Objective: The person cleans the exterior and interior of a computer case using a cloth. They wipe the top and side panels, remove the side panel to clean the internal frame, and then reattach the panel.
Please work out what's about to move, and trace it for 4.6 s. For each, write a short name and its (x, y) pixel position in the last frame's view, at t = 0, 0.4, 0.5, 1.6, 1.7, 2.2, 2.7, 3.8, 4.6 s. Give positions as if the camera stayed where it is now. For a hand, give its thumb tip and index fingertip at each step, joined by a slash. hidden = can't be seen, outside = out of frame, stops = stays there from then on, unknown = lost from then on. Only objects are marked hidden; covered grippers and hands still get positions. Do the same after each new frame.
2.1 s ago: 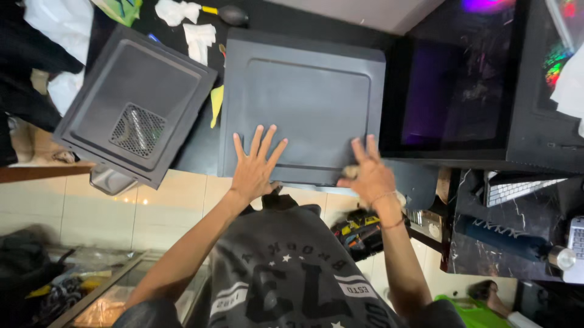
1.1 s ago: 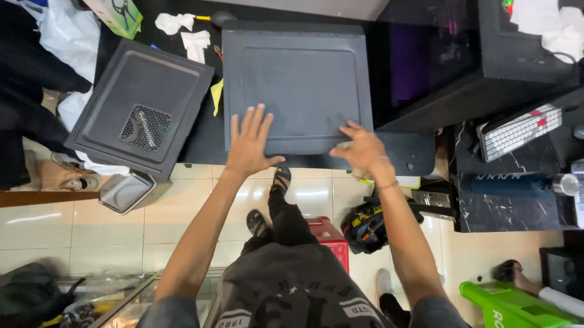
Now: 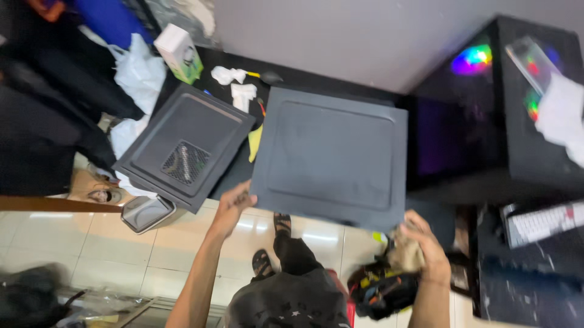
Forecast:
plain grey side panel: (330, 157) (242, 129) (197, 129) outside outside outside outside outside outside
beige cleaning cloth: (403, 251) (352, 178) (316, 157) (63, 105) (62, 102) outside outside (248, 162) (225, 175)
left hand: (259, 203)/(260, 182) (190, 214)/(189, 197) (159, 227)/(154, 210) outside outside outside outside (219, 166)/(221, 164) (165, 187)/(157, 186)
right hand: (401, 233)/(404, 230) (336, 170)/(329, 144) (296, 154)/(287, 131) (42, 94)/(46, 84) (40, 90)/(46, 83) outside outside (243, 148)/(239, 144) (216, 149)/(236, 154)

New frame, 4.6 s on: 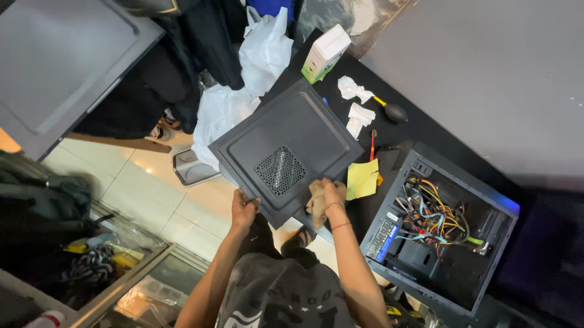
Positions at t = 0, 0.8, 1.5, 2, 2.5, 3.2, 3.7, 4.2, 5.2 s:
grey side panel with vent grille: (286, 150) (297, 169) (381, 260) (366, 221) (422, 278) (458, 284) (405, 266) (397, 262) (414, 235)
beige cleaning cloth: (317, 202) (372, 276) outside outside outside outside outside outside outside
left hand: (261, 201)/(251, 193) (262, 268)/(242, 234) (307, 306)/(315, 267) outside/(340, 318) outside outside/(401, 323) (349, 294)/(330, 261) (379, 289)/(362, 254) (404, 256)/(389, 236)
right hand: (320, 176)/(331, 181) (378, 253)/(386, 240) outside (434, 312)/(429, 302) outside outside outside outside (483, 307)/(481, 306)

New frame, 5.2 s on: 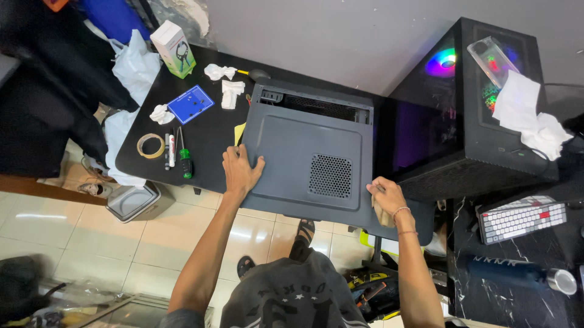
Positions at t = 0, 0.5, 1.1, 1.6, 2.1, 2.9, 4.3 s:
grey side panel with vent grille: (306, 164) (308, 151) (311, 147) (310, 150) (310, 152) (308, 148) (307, 146)
beige cleaning cloth: (382, 211) (380, 195) (385, 194) (385, 198) (384, 196) (382, 188) (381, 177)
left hand: (264, 162)/(247, 151) (265, 150)/(246, 136) (271, 149)/(252, 135) (268, 142)/(250, 139) (259, 147)/(245, 140) (260, 147)/(246, 142) (305, 163)/(284, 139)
right hand: (367, 189)/(370, 192) (366, 179)/(370, 184) (369, 177)/(374, 181) (369, 180)/(372, 181) (365, 181)/(372, 184) (364, 173)/(371, 162) (357, 157)/(368, 149)

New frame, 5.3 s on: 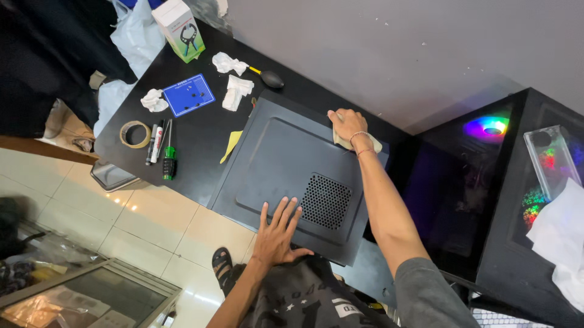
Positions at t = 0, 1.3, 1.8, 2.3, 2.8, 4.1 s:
beige cleaning cloth: (354, 139) (306, 230) (286, 118) (276, 141) (271, 115) (257, 193)
left hand: (316, 258)/(303, 213) (286, 244)/(259, 183) (265, 239)/(211, 201) (263, 235)/(213, 197) (257, 232)/(201, 200) (252, 234)/(200, 200)
right hand: (325, 113)/(331, 123) (300, 246)/(298, 219) (282, 125)/(272, 99) (263, 155)/(260, 146) (274, 128)/(266, 115) (240, 216)/(230, 210)

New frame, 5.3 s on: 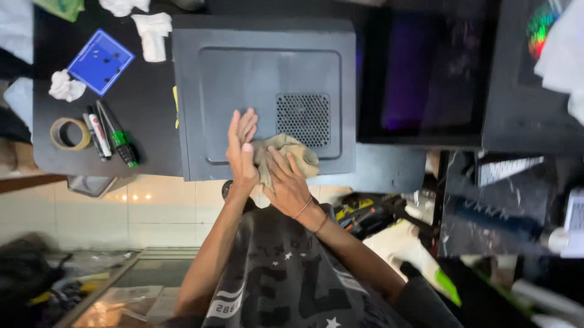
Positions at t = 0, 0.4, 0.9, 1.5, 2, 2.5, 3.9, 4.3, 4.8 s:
beige cleaning cloth: (287, 162) (315, 178) (354, 158) (343, 76) (343, 43) (242, 57) (227, 161) (240, 47) (302, 141)
left hand: (247, 149)/(236, 117) (289, 165)/(290, 142) (324, 105)/(320, 83) (321, 99)/(317, 74) (243, 92)/(210, 71) (214, 102)/(170, 77) (167, 208)/(132, 186) (263, 164)/(203, 153) (246, 160)/(195, 153)
right hand: (263, 188)/(267, 170) (309, 202)/(311, 174) (345, 159)/(351, 150) (328, 82)/(351, 65) (334, 49)/(351, 44) (204, 73)/(217, 56) (236, 150)/(241, 151) (227, 59)/(217, 40) (310, 112)/(311, 115)

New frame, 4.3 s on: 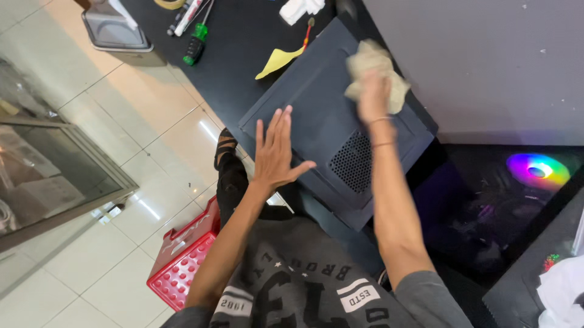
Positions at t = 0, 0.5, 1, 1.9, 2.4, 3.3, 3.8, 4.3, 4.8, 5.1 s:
beige cleaning cloth: (376, 77) (338, 175) (363, 136) (376, 191) (462, 155) (412, 212) (389, 105) (417, 117) (404, 103) (349, 51)
left hand: (323, 167)/(292, 116) (316, 152)/(285, 109) (347, 163)/(333, 117) (374, 184)/(370, 146) (393, 198)/(397, 166) (378, 155)/(383, 130) (361, 111)/(362, 80) (360, 104)/(356, 72) (295, 95)/(289, 71) (279, 81)/(283, 55)
right hand: (361, 74)/(366, 56) (366, 163)/(360, 165) (338, 155)/(355, 136) (363, 210)/(368, 190) (452, 170)/(435, 177) (420, 220)/(407, 211) (362, 98)/(386, 89) (403, 128)/(422, 125) (383, 96)/(397, 93) (326, 43)/(339, 30)

